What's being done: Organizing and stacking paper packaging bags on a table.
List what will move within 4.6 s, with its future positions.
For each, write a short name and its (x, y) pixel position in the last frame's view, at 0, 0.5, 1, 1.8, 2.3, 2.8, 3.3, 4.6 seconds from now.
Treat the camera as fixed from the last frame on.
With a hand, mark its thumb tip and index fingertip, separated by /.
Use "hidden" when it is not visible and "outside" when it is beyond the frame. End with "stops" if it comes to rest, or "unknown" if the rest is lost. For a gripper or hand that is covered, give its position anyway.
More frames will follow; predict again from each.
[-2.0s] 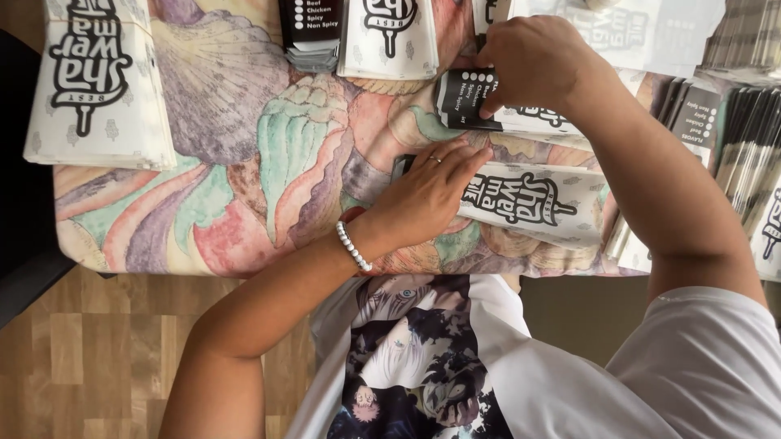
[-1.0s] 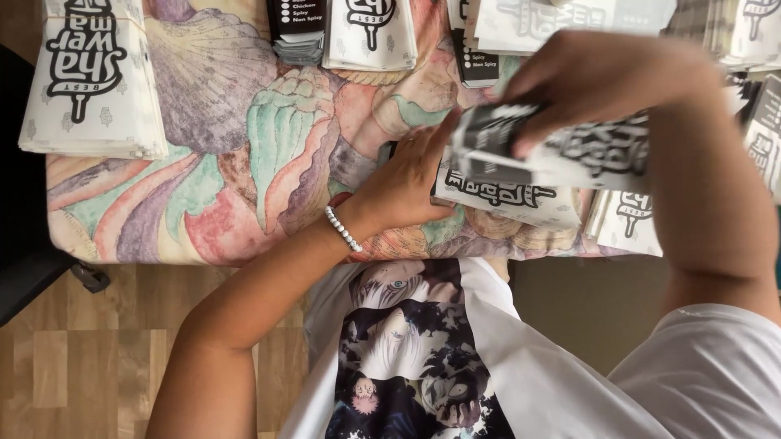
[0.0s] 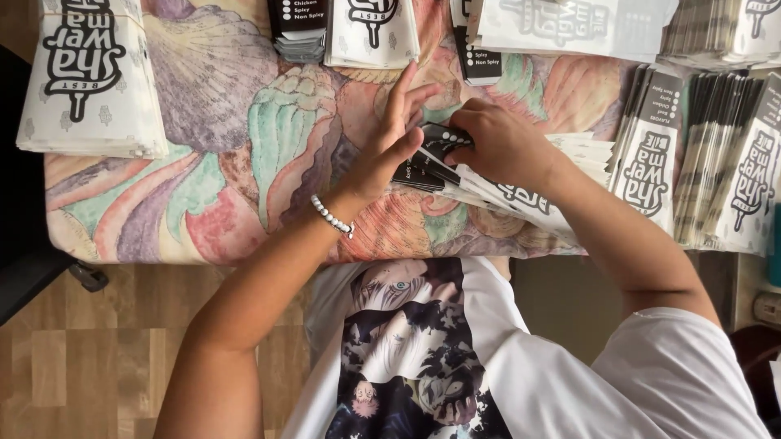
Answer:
stack of black-and-white printed paper bags: (494, 193) (500, 196) (536, 133) (542, 83) (537, 76) (545, 71) (541, 60) (505, 160)
left hand: (418, 134)/(414, 64) (431, 133)/(424, 73) (439, 128)/(388, 40) (512, 122)/(509, 18) (516, 111)/outside (527, 115)/outside (523, 103)/(497, 4) (467, 249)/(463, 213)
right hand: (443, 160)/(450, 134) (442, 168)/(447, 138) (515, 102)/(534, 60) (647, 91)/(571, 39) (629, 77)/(558, 45) (615, 76)/(571, 29) (572, 110)/(562, 60) (524, 138)/(508, 124)

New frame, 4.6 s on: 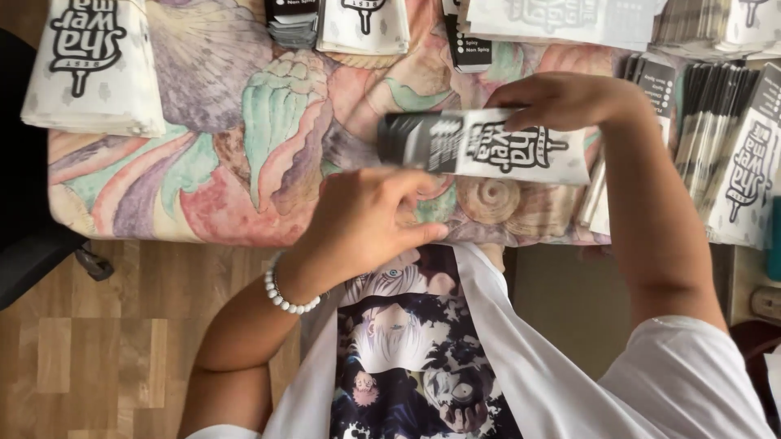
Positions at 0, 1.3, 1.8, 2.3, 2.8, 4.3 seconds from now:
stack of black-and-white printed paper bags: (488, 145) (488, 134) (486, 130) (491, 128) (486, 131) (484, 135)
left hand: (442, 225)/(438, 189) (415, 171)/(414, 123) (413, 169)/(413, 113) (412, 171)/(413, 118) (409, 169)/(407, 123) (399, 144)/(409, 122)
right hand: (506, 122)/(492, 110) (509, 179)/(490, 82) (549, 186)/(622, 63) (546, 183)/(609, 87) (529, 183)/(529, 65) (516, 187)/(508, 87)

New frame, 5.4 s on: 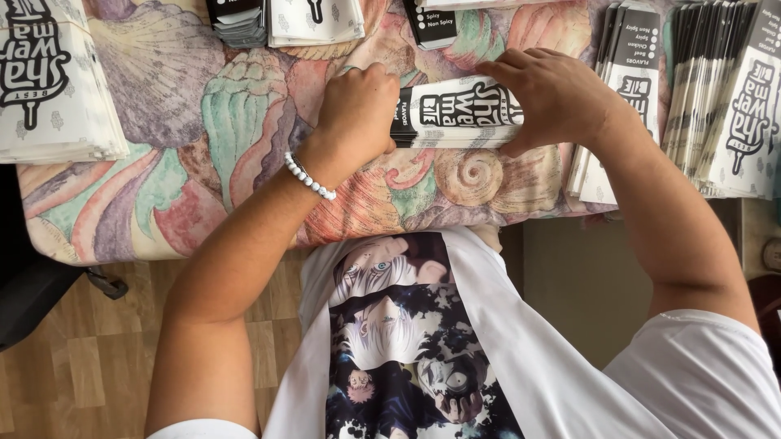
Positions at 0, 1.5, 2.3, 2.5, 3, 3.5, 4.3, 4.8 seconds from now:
left hand: (395, 154)/(382, 107) (426, 147)/(429, 59) (398, 137)/(409, 132) (405, 140)/(403, 134) (401, 149)/(402, 128) (402, 149)/(400, 130) (400, 146)/(399, 123) (383, 117)/(400, 121)
right hand: (499, 157)/(473, 66) (445, 149)/(437, 100) (448, 149)/(429, 90) (448, 149)/(428, 90) (461, 151)/(438, 80) (486, 141)/(472, 79) (479, 157)/(468, 75) (481, 155)/(473, 76)

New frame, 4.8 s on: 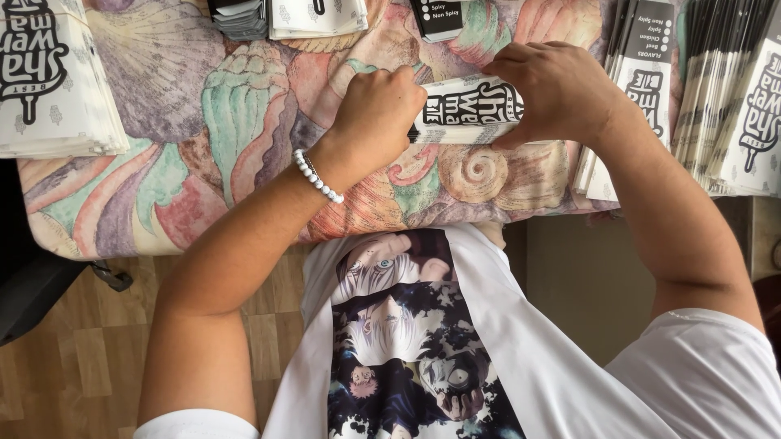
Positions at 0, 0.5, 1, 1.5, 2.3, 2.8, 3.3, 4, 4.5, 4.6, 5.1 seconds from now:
left hand: (387, 110)/(404, 115) (406, 141)/(408, 107) (390, 146)/(386, 102) (395, 156)/(388, 92) (438, 150)/(446, 36) (461, 119)/(465, 68) (462, 121)/(461, 60) (449, 143)/(451, 88) (448, 146)/(449, 86) (448, 147)/(449, 86) (462, 125)/(457, 73)
right hand: (487, 150)/(480, 69) (510, 151)/(494, 65) (512, 158)/(502, 54) (525, 151)/(503, 57) (525, 150)/(506, 56) (525, 150)/(504, 57) (527, 151)/(505, 56) (528, 149)/(504, 59) (474, 117)/(477, 71) (471, 133)/(472, 73) (467, 141)/(460, 80)

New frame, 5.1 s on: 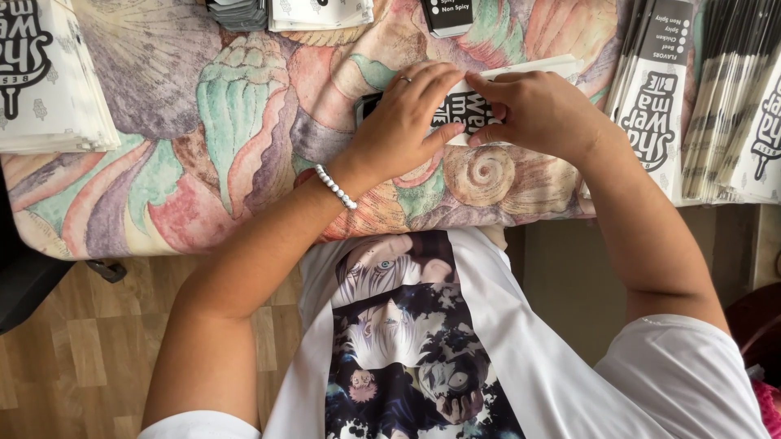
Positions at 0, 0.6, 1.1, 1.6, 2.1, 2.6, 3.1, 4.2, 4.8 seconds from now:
left hand: (467, 127)/(464, 73) (471, 132)/(466, 64) (469, 134)/(473, 69) (469, 135)/(470, 71) (460, 132)/(468, 72) (440, 135)/(442, 72) (437, 134)/(450, 77) (411, 150)/(406, 110) (412, 146)/(395, 127)
right hand: (472, 143)/(465, 79) (515, 153)/(509, 62) (536, 151)/(524, 55) (541, 84)/outside (466, 144)/(473, 61) (468, 141)/(473, 63) (464, 143)/(469, 65) (450, 146)/(444, 103) (464, 150)/(458, 88)

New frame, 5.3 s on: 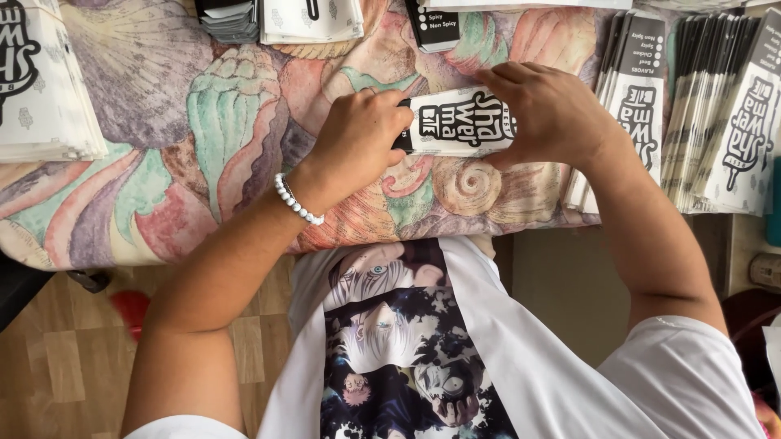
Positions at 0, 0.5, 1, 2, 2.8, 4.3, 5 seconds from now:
left hand: (401, 155)/(390, 135) (401, 154)/(404, 93) (409, 164)/(392, 114) (433, 161)/(431, 77) (442, 144)/(435, 85) (438, 145)/(437, 84) (432, 145)/(430, 89)
right hand: (482, 160)/(468, 74) (482, 165)/(476, 82) (490, 164)/(482, 77) (438, 156)/(438, 104) (461, 161)/(467, 83) (470, 149)/(493, 77) (470, 163)/(480, 76)

